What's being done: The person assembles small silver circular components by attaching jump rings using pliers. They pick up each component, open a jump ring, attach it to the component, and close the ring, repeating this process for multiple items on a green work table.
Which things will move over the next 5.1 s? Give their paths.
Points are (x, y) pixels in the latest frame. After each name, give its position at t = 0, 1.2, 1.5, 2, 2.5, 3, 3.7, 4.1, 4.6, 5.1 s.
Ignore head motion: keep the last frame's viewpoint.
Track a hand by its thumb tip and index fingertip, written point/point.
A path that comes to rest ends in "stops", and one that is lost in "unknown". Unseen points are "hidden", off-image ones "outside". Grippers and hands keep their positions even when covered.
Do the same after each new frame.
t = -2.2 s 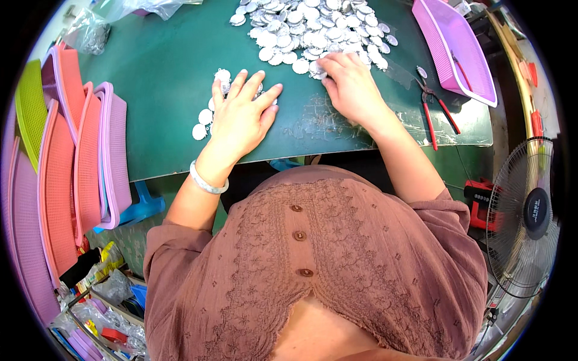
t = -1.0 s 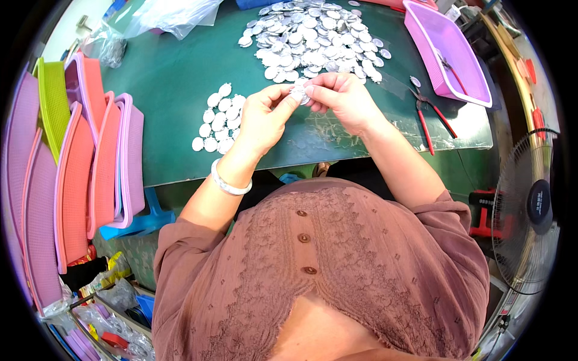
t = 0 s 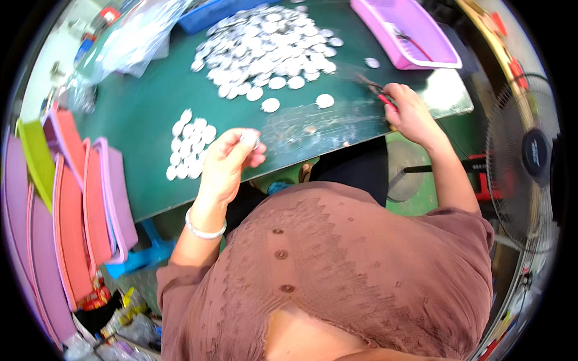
red-handled pliers: (381, 94) (299, 149) (295, 152) (292, 159) (293, 159) (293, 161) (291, 162) (290, 164) (292, 157) (292, 159)
round silver pendant: (249, 139) (239, 145) (240, 143) (237, 147) (241, 150) (247, 156) stops
left hand: (250, 136)/(257, 134) (242, 145)/(249, 136) (231, 147)/(237, 123) (236, 146)/(239, 136) (242, 145)/(244, 144) (250, 151)/(259, 156) (249, 153)/(256, 161) (249, 154)/(256, 161) (247, 149)/(257, 154) (249, 151)/(258, 156)
right hand: (388, 106)/(386, 93) (310, 165)/(295, 140) (305, 171)/(293, 150) (302, 176)/(290, 156) (299, 173)/(290, 154) (298, 177)/(292, 160) (306, 172)/(293, 157) (307, 174)/(292, 154) (299, 175)/(288, 158) (300, 176)/(291, 159)

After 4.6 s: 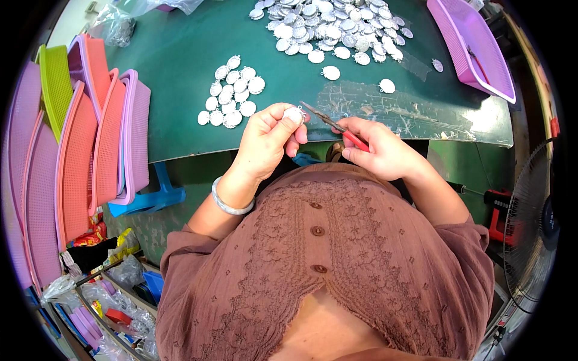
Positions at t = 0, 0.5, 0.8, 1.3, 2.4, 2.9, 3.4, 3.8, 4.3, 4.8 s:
red-handled pliers: (344, 132) (343, 135) (350, 126) (370, 91) (370, 92) (361, 107) (358, 110) (359, 112) (356, 122) (352, 124)
round silver pendant: (331, 73) (331, 73) (331, 73) (331, 73) (304, 80) (308, 85) (311, 91) (311, 89) (304, 91) (305, 98)
left hand: (298, 111)/(306, 119) (299, 113)/(307, 122) (294, 109)/(296, 106) (330, 92)/(320, 69) (299, 79)/(305, 77) (301, 86)/(302, 83) (305, 90)/(306, 90) (297, 91)/(303, 89) (304, 93)/(304, 85) (309, 96)/(307, 96)
right hand: (344, 153)/(336, 132) (344, 154)/(338, 134) (351, 145)/(346, 119) (364, 114)/(365, 92) (364, 115)/(366, 92) (355, 127)/(354, 100) (354, 130)/(351, 106) (354, 132)/(351, 108) (348, 141)/(347, 117) (345, 142)/(345, 121)

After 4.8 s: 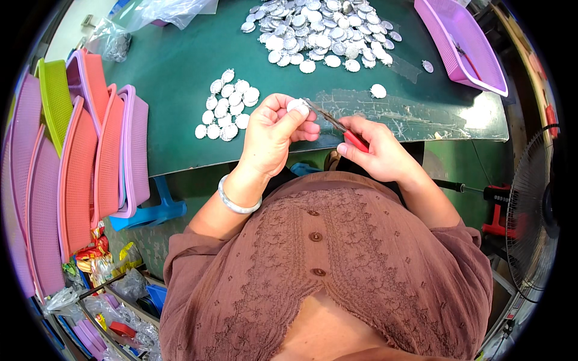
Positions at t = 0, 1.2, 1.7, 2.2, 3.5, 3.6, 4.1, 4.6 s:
red-handled pliers: (345, 131) (340, 135) (348, 127) (308, 111) (357, 116) (356, 116) (355, 117) (411, 93)
round silver pendant: (298, 108) (294, 115) (297, 109) (249, 115) (262, 128) (269, 127) (269, 132) (269, 132)
left hand: (302, 106)/(300, 106) (300, 112)/(306, 114) (305, 111)/(307, 116) (263, 113)/(268, 117) (260, 134)/(260, 118) (271, 137)/(267, 116) (273, 145)/(259, 115) (266, 136)/(261, 117)
right hand: (339, 149)/(339, 129) (343, 149)/(340, 129) (347, 139)/(340, 120) (311, 123)/(301, 110) (354, 140)/(354, 109) (352, 139)/(353, 109) (352, 140)/(353, 111) (398, 111)/(407, 79)

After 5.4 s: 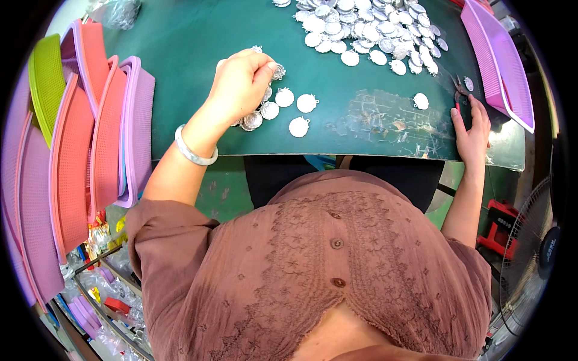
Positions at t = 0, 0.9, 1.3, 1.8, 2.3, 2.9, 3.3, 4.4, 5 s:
round silver pendant: (282, 75) (282, 75) (282, 75) (281, 68) (287, 49) (297, 71) stops
left hand: (271, 66)/(269, 65) (281, 106)/(279, 91) (266, 85)/(265, 81) (277, 68)/(276, 60) (290, 47)/(284, 47) (298, 73)/(293, 66) (274, 99)/(282, 82) (278, 88)/(266, 90) (289, 102)/(274, 93)
right hand: (455, 110)/(471, 94) (455, 109)/(469, 93) (454, 110)/(468, 94) (456, 109)/(471, 94) (471, 116)/(474, 98) (470, 115)/(475, 91) (465, 116)/(471, 92) (464, 117)/(471, 91) unknown

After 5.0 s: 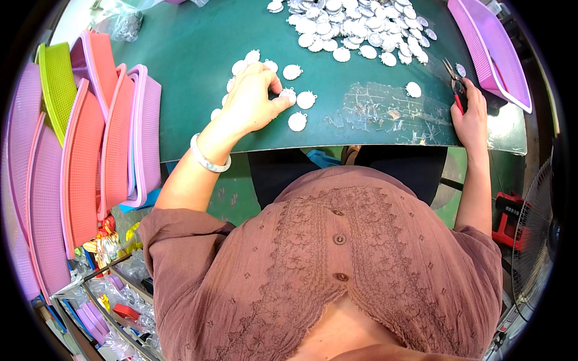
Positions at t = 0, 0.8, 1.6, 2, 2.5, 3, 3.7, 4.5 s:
red-handled pliers: (452, 89) (441, 90) (356, 78) (354, 81) (353, 83) (362, 84) (369, 115) (367, 117)
round silver pendant: (287, 97) (311, 91) (340, 108) (339, 110) (340, 115) (336, 114) (323, 101) (324, 101)
left hand: (288, 101)/(273, 93) (309, 93)/(297, 91) (341, 110)/(325, 107) (338, 113)/(325, 109) (341, 115)/(330, 112) (338, 111)/(328, 107) (329, 103)/(317, 94) (331, 102)/(322, 96)

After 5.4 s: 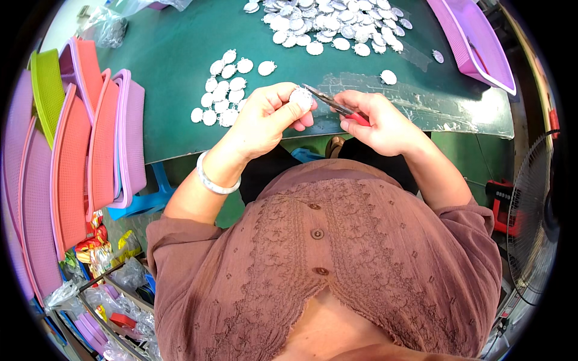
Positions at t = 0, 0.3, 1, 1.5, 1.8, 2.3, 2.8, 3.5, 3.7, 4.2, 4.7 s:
red-handled pliers: (343, 109) (345, 101) (357, 97) (428, 67) (428, 69) (425, 68) (425, 69) (347, 83) (344, 86) (343, 93) (342, 93)
round silver pendant: (301, 98) (280, 91) (265, 90) (265, 90) (265, 90) (265, 90) (265, 90) hidden hidden hidden hidden
round silver pendant: (229, 56) (229, 56) (229, 56) (229, 56) (228, 52) (227, 47) (244, 43) (289, 67) (289, 72) (292, 76) (292, 77)
left hand: (308, 101)/(314, 110) (286, 97)/(282, 107) (239, 91)/(226, 69) (285, 106)/(288, 76) (254, 78)/(251, 56) (230, 50)/(223, 46) (247, 41)/(248, 37) (297, 68)/(293, 69) (299, 74)/(295, 75) (304, 77)/(301, 86) (304, 79)/(303, 91)
right hand: (344, 125)/(335, 109) (340, 119)/(336, 103) (352, 116)/(345, 99) (422, 80)/(429, 53) (422, 79)/(432, 55) (421, 78)/(431, 54) (421, 78)/(433, 55) (340, 102)/(339, 77) (336, 104)/(335, 83) (333, 107)/(333, 93) (334, 109)/(334, 94)

